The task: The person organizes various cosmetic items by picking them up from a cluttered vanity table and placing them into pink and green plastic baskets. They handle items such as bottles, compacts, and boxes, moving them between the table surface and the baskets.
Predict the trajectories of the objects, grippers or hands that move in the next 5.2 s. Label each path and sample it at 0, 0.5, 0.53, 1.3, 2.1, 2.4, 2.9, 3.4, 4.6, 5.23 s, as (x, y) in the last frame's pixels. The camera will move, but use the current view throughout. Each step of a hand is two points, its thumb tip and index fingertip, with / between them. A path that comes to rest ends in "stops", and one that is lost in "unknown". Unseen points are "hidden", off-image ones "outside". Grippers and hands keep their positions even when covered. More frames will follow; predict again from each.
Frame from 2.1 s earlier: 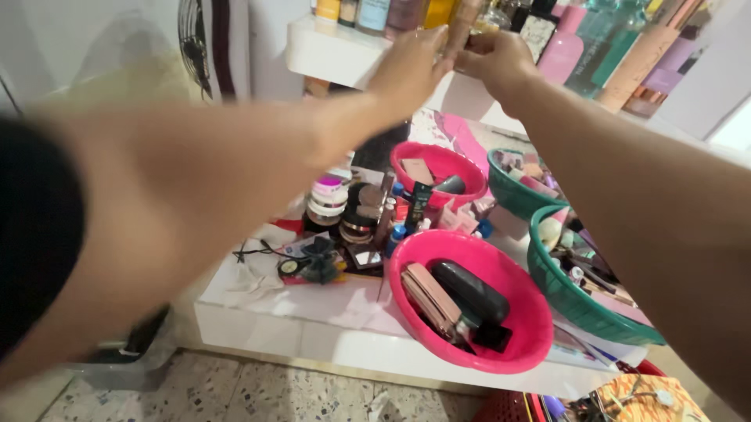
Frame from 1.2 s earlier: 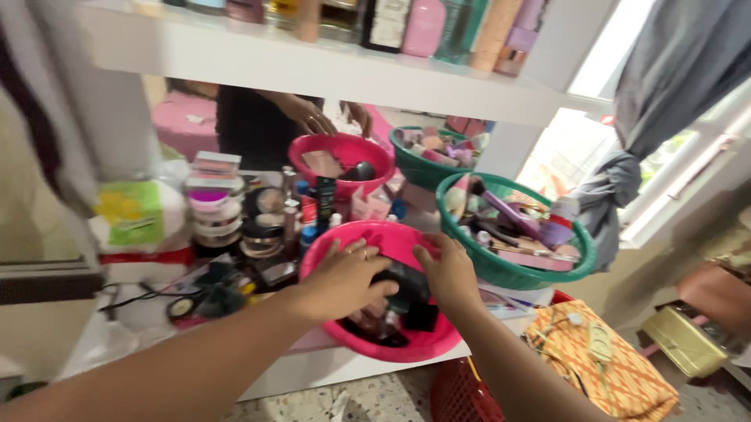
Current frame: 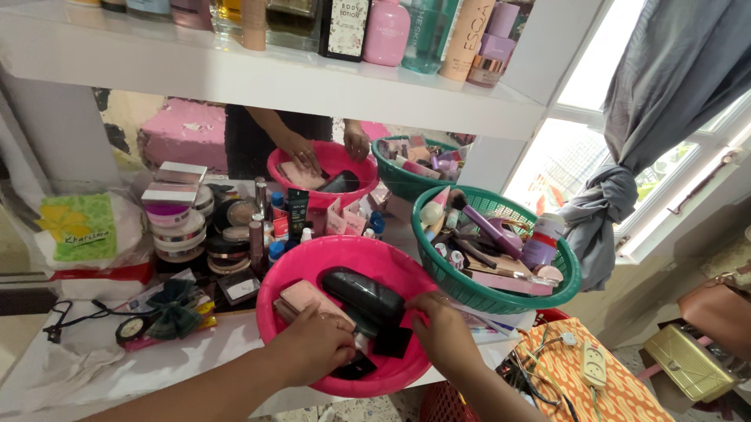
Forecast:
slim beige bottle: (255, 23) (255, 23) (255, 23) (255, 23) (255, 23) (255, 23) (255, 23) (255, 23) (255, 23) outside
metallic pink lipstick tube: hidden hidden hidden hidden hidden hidden hidden (477, 192) (349, 321) (347, 308)
pink lotion tube with white cap: (434, 209) (434, 209) (434, 209) (434, 209) (434, 209) (434, 209) (434, 209) (434, 209) (444, 217) (523, 56)
left hand: (349, 357)/(349, 353) (345, 357)/(346, 357) (344, 356)/(346, 357) (348, 359)/(351, 348) (339, 367)/(344, 356) (342, 360)/(349, 355) (345, 357)/(351, 353) (359, 322)/(358, 318) (324, 323)/(337, 309) (265, 15)/outside
right hand: (414, 319)/(409, 308) (413, 330)/(403, 328) (413, 330)/(403, 328) (413, 330)/(402, 324) (503, 240)/(498, 237) (461, 254)/(449, 242) (455, 254)/(434, 246) (506, 183)/(495, 187) (439, 201)/(438, 208) (507, 55)/(503, 67)

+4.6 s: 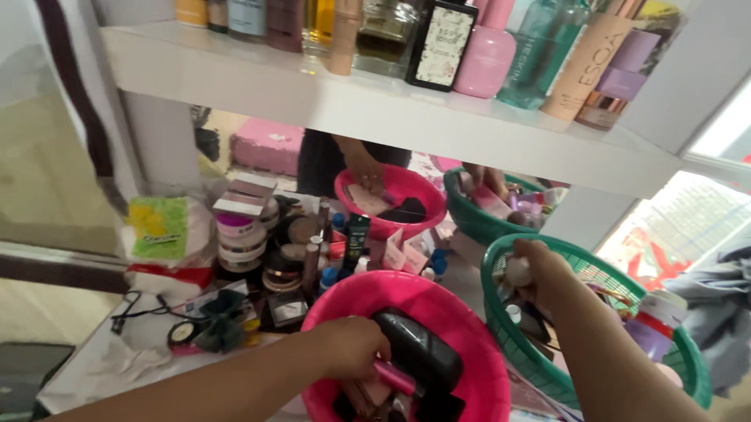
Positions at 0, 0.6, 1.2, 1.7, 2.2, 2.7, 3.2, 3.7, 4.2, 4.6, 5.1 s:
metallic pink lipstick tube: (395, 377) (395, 361) (395, 361) (395, 361) (395, 361) (395, 361) (395, 361) (395, 361) (395, 361) (408, 360) (406, 390)
pink lotion tube with white cap: (518, 270) (662, 103) (403, 2) (380, 53) stops
left hand: (368, 376)/(384, 361) (347, 49)/(313, 7) (370, 183)/(365, 154) (345, 329)/(351, 322) (367, 415)/(362, 400) (372, 389)/(370, 361) (374, 379)/(373, 353) (372, 375)/(371, 365) (370, 393)/(375, 370) (392, 411)/(382, 366) (396, 396)/(380, 376)
right hand: (514, 250)/(511, 258) (636, 100)/(627, 112) (389, 43)/(401, 29) (388, 262)/(394, 239) (398, 411)/(402, 392) (399, 410)/(408, 358) (395, 397)/(409, 352) (412, 387)/(415, 348) (411, 392)/(415, 368) (427, 365)/(437, 351) outside/(399, 417)

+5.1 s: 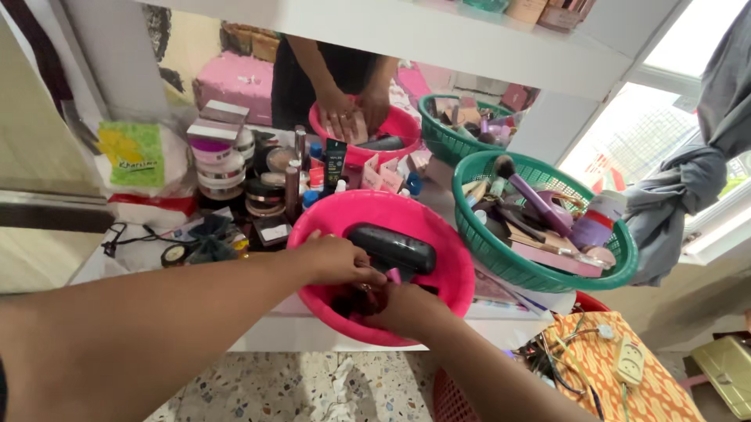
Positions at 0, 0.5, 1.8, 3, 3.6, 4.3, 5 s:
black rectangular makeup compact: hidden (416, 245) (335, 210) (235, 212) hidden hidden (245, 189)
small dark compact with clear lid: (272, 231) (272, 231) (261, 218) (177, 181) (348, 240) (357, 232) (357, 232)
dark green sunscreen tube: (334, 165) (334, 165) (334, 165) (334, 165) (334, 165) (329, 152) (322, 133)
left hand: (380, 284)/(364, 275) (394, 247)/(392, 244) (269, 238)/(264, 203) (196, 217)/(198, 184) (356, 272)/(354, 243) (326, 133)/(334, 124) (315, 116)/(321, 102)
right hand: (373, 320)/(382, 309) (425, 246)/(430, 253) (375, 218)/(368, 220) (274, 241)/(283, 219) (386, 246)/(384, 251) (369, 197)/(366, 191) (351, 150)/(356, 137)

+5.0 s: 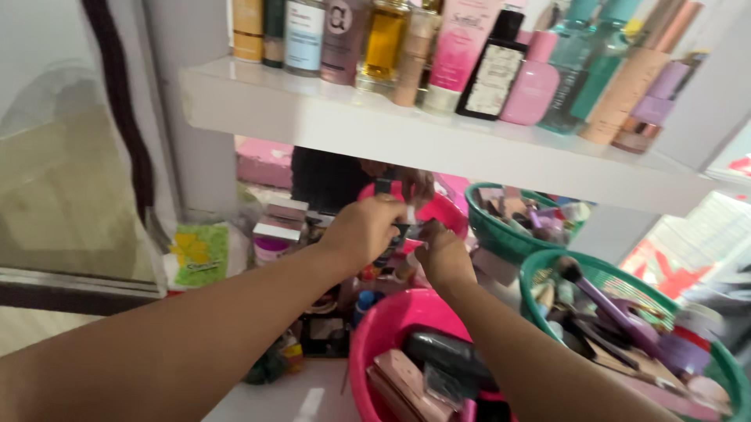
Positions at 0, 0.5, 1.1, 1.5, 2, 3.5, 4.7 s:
dark green sunscreen tube: (395, 240) (415, 266) (468, 218) (599, 44) (567, 35) (558, 38) hidden
small spray bottle with white cap: (413, 234) (433, 272) (499, 219) (627, 58) (578, 67) (566, 65) hidden
left hand: (396, 233)/(402, 219) (431, 243)/(435, 231) (498, 170)/(509, 156) outside outside (571, 0)/outside (476, 400)/(478, 400)
right hand: (419, 250)/(424, 236) (448, 250)/(454, 234) (517, 174)/(518, 168) outside (586, 50)/(596, 11) (550, 88)/(571, 53) (652, 329)/(643, 317)

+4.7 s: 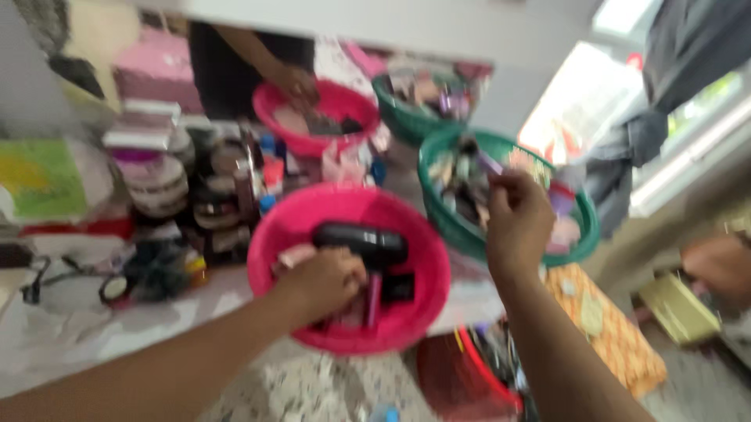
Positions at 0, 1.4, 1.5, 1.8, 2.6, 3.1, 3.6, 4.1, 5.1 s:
small black jar with rose-gold lid: hidden hidden hidden hidden hidden (543, 192) (465, 37) outside outside
pink blush in clear square case: hidden hidden hidden hidden hidden (508, 168) (403, 127) (227, 141) (116, 61)
left hand: (355, 279)/(359, 279) (489, 219)/(505, 212) (484, 221)/(501, 210) (474, 223)/(491, 216) (462, 216)/(481, 209) (506, 173)/(515, 167) (402, 106)/(408, 112) (220, 128)/(241, 135) (94, 49)/(116, 60)
right hand: (491, 189)/(486, 181) (549, 214)/(564, 210) (539, 215)/(547, 217) (521, 218)/(525, 224) (523, 242)/(543, 211) (560, 175)/(539, 170) (465, 22)/(467, 7) outside outside

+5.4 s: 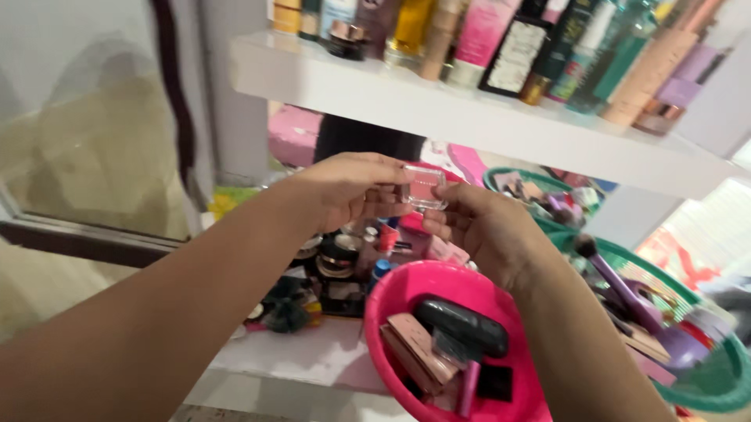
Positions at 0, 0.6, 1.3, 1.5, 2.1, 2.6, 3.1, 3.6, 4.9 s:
small dark compact with clear lid: (452, 348) (452, 348) (452, 348) (452, 348) (447, 331) (366, 269) (292, 252) (400, 302) (420, 354)
pink blush in clear square case: (424, 188) (474, 207) (476, 216) (448, 222) (419, 297) (368, 255) (293, 242) (407, 293) (423, 347)
black glasses case: (461, 326) (461, 326) (461, 326) (461, 326) (461, 326) (461, 326) (461, 326) (461, 326) (487, 315)
left hand: (405, 170)/(407, 172) (460, 190)/(466, 195) (464, 205)/(468, 210) (439, 216)/(444, 207) (418, 287)/(421, 288) (363, 245)/(367, 249) (296, 233)/(299, 237) (409, 282)/(413, 290) (430, 339)/(422, 334)
right hand: (445, 189)/(434, 192) (509, 203)/(485, 198) (519, 263)/(508, 273) (477, 343)/(483, 358) (445, 356)/(442, 359) (383, 270)/(360, 271) (417, 271)/(425, 268) (526, 377)/(537, 378) (465, 354)/(479, 329)

